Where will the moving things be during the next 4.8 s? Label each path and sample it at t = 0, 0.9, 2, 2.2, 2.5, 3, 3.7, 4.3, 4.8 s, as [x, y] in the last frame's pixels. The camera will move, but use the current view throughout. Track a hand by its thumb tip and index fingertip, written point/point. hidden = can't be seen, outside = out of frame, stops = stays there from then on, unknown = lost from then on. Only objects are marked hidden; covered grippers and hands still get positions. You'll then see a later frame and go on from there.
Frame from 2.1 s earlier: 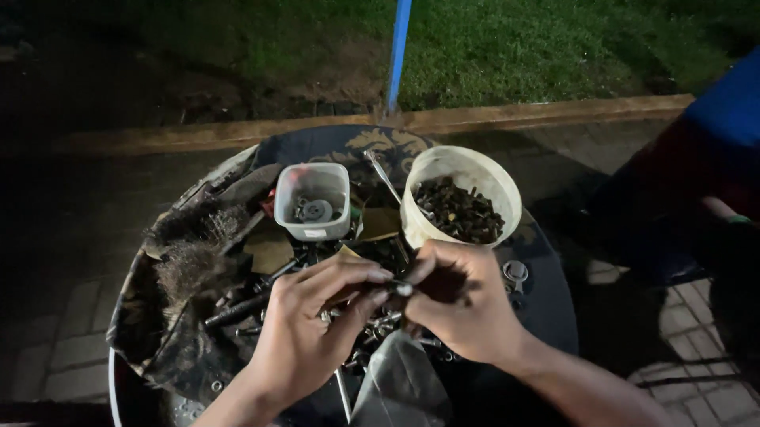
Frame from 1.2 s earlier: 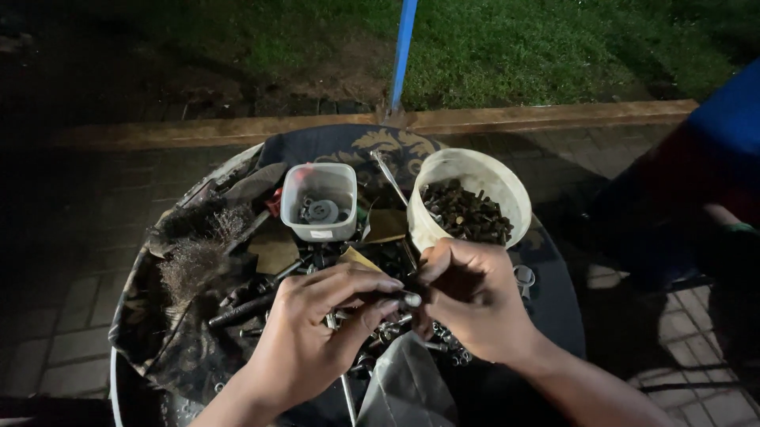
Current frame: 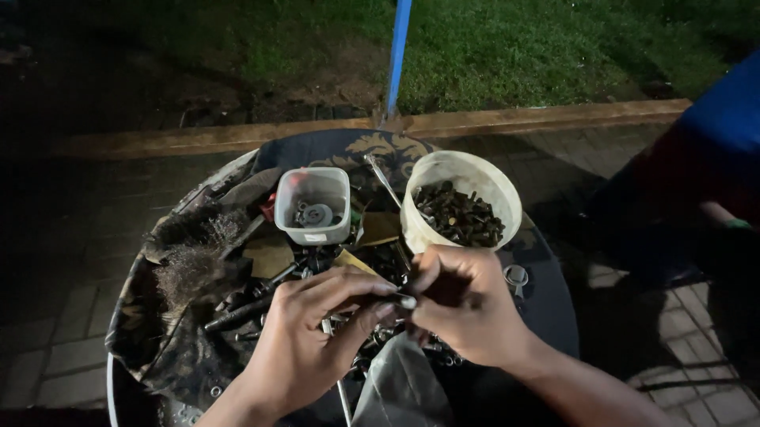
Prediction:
small metal bolt: [401, 300] [404, 311] [402, 301] [401, 301] [403, 304] [405, 304] [389, 315] [380, 306] [397, 316]
small dark piece of sandpaper: [408, 287] [407, 292] [408, 281] [406, 283] [410, 285] [410, 288] [402, 261] [400, 292] [408, 307]
left hand: [393, 308]/[394, 293] [392, 312]/[392, 296] [389, 307]/[391, 293] [390, 307]/[392, 291] [392, 309]/[394, 294] [390, 309]/[392, 294] [392, 329]/[388, 302] [372, 305]/[385, 288] [391, 319]/[398, 297]
right hand: [406, 303]/[420, 307] [398, 305]/[413, 302] [399, 306]/[417, 308] [394, 305]/[418, 309] [412, 298]/[421, 297] [397, 299]/[421, 306] [405, 267]/[409, 258] [399, 298]/[415, 304] [409, 317]/[425, 314]

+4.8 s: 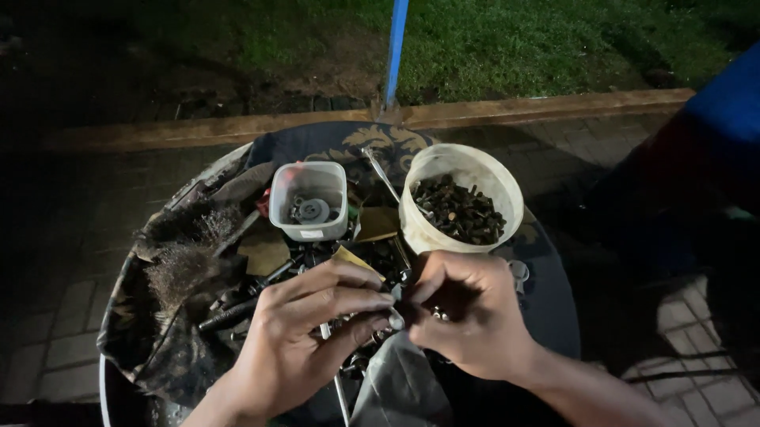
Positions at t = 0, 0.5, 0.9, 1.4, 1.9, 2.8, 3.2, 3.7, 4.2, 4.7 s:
small metal bolt: [393, 318] [397, 322] [389, 328] [392, 321] [401, 321] [398, 311] [400, 310] [400, 307] stops
small dark piece of sandpaper: [405, 307] [407, 308] [412, 265] [408, 300] [408, 303] [408, 299] [409, 297] [406, 292] stops
left hand: [388, 321]/[394, 299] [393, 324]/[394, 305] [383, 331]/[396, 312] [373, 323]/[396, 303] [381, 327]/[400, 306] [380, 319]/[393, 299] [381, 317]/[393, 302] [379, 311]/[394, 295] stops
right hand: [406, 317]/[422, 314] [409, 313]/[426, 311] [425, 269]/[428, 270] [398, 319]/[416, 310] [406, 317]/[414, 311] [388, 312]/[418, 314] [392, 310]/[418, 314] [387, 306]/[411, 314] [393, 304]/[406, 290] [389, 291]/[413, 289]

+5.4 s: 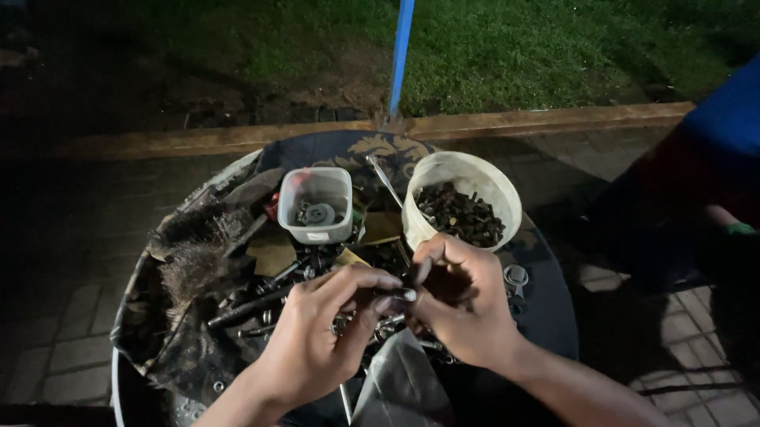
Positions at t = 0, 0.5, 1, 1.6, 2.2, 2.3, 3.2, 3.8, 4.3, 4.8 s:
small metal bolt: [404, 294] [391, 305] [386, 319] [389, 314] [399, 304] [403, 309] [404, 301] [410, 322] [395, 317] [406, 321]
small dark piece of sandpaper: [410, 280] [408, 236] [399, 251] [406, 286] [404, 288] [408, 292] [407, 286] [412, 278] [405, 303] [411, 306]
left hand: [381, 301]/[394, 288] [375, 309]/[389, 293] [387, 332]/[387, 301] [380, 322]/[387, 298] [385, 317]/[386, 288] [387, 318]/[389, 291] [383, 316]/[392, 289] [399, 331]/[399, 308] [387, 322]/[384, 302] [392, 331]/[395, 303]
right hand: [390, 291]/[417, 289] [411, 237]/[415, 237] [399, 260]/[400, 249] [408, 295]/[413, 282] [391, 305]/[416, 309] [392, 303]/[417, 304] [392, 312]/[420, 307] [411, 266]/[436, 276] [406, 320]/[418, 310] [406, 319]/[430, 317]

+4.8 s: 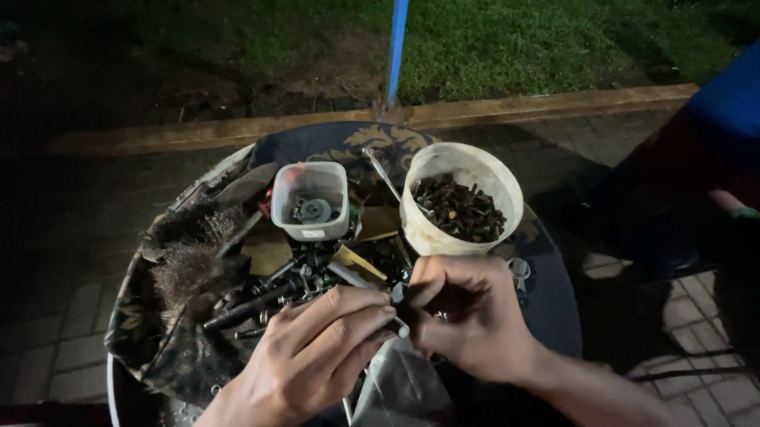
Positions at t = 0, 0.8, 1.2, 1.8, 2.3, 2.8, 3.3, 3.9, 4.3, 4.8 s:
small metal bolt: [400, 327] [402, 327] [405, 351] [396, 336] [388, 323] [384, 311] hidden hidden hidden hidden
small dark piece of sandpaper: [406, 310] [405, 310] [405, 257] [398, 254] [397, 261] [402, 291] [401, 290] [402, 293] [398, 290] [393, 288]
left hand: [386, 338]/[389, 308] [386, 340]/[391, 313] [397, 356]/[402, 334] [397, 358]/[407, 345] [375, 352]/[412, 346] [365, 328]/[406, 328] [368, 318]/[405, 310] [377, 315]/[412, 306] [356, 309]/[401, 301] [360, 311]/[401, 304]
right hand: [402, 323]/[426, 321] [390, 325]/[423, 322] [408, 254]/[417, 261] [400, 253]/[404, 255] [402, 265]/[399, 260] [405, 291]/[403, 282] [394, 315]/[410, 312] [390, 315]/[407, 313] [389, 322]/[409, 314] [392, 292]/[398, 294]

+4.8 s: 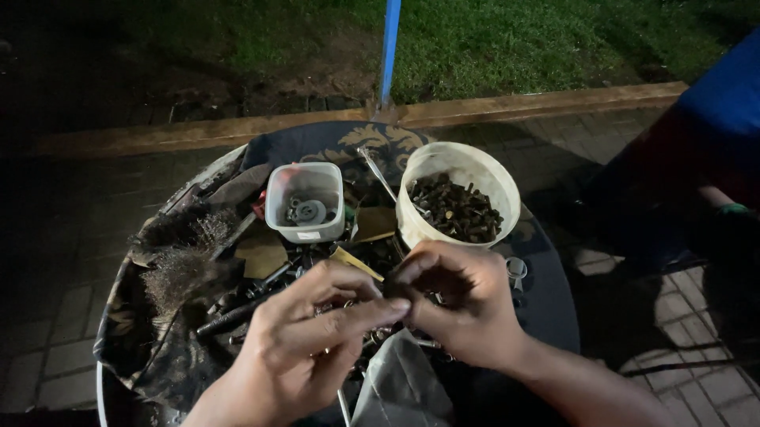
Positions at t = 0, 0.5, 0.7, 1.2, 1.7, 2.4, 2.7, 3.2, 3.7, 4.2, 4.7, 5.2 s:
small dark piece of sandpaper: [393, 288] [398, 281] [395, 283] [393, 280] [398, 292] [401, 295] [402, 297] [409, 307] [386, 259] [391, 261] [398, 263] [406, 284]
left hand: [360, 313]/[402, 305] [343, 302]/[385, 292] [342, 303]/[384, 290] [348, 307]/[388, 294] [369, 319]/[407, 307] [376, 318]/[417, 307] [380, 319]/[417, 308] [381, 339]/[426, 324] [358, 298]/[379, 275] [337, 324]/[348, 306] [380, 328]/[372, 324] [365, 297]/[362, 291]
right hand: [392, 293]/[398, 294] [385, 307]/[390, 302] [389, 306]/[385, 299] [391, 303]/[394, 294] [391, 302]/[401, 305] [384, 312]/[411, 326] [385, 323]/[414, 335] [394, 310]/[399, 320] [387, 267]/[393, 266] [400, 299]/[395, 288] [398, 263]/[408, 266] [423, 278]/[426, 279]

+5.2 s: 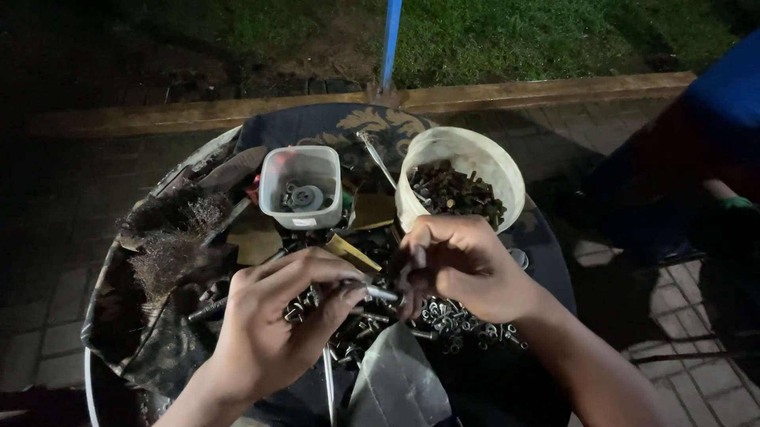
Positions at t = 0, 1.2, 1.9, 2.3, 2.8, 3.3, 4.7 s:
small dark piece of sandpaper: [405, 276] [396, 278] [396, 277] [398, 278] [379, 284] [378, 285] hidden
left hand: [362, 290]/[359, 283] [372, 304]/[379, 284] [375, 306]/[391, 310] [375, 302]/[383, 308] [373, 297]/[361, 311] [371, 297]/[337, 320] [364, 299]/[368, 283]
right hand: [423, 270]/[426, 272] [418, 279]/[426, 274] [417, 282]/[396, 267] [412, 270]/[407, 262] [398, 284]/[388, 282] [394, 281]/[383, 277] [387, 264]/[383, 258]

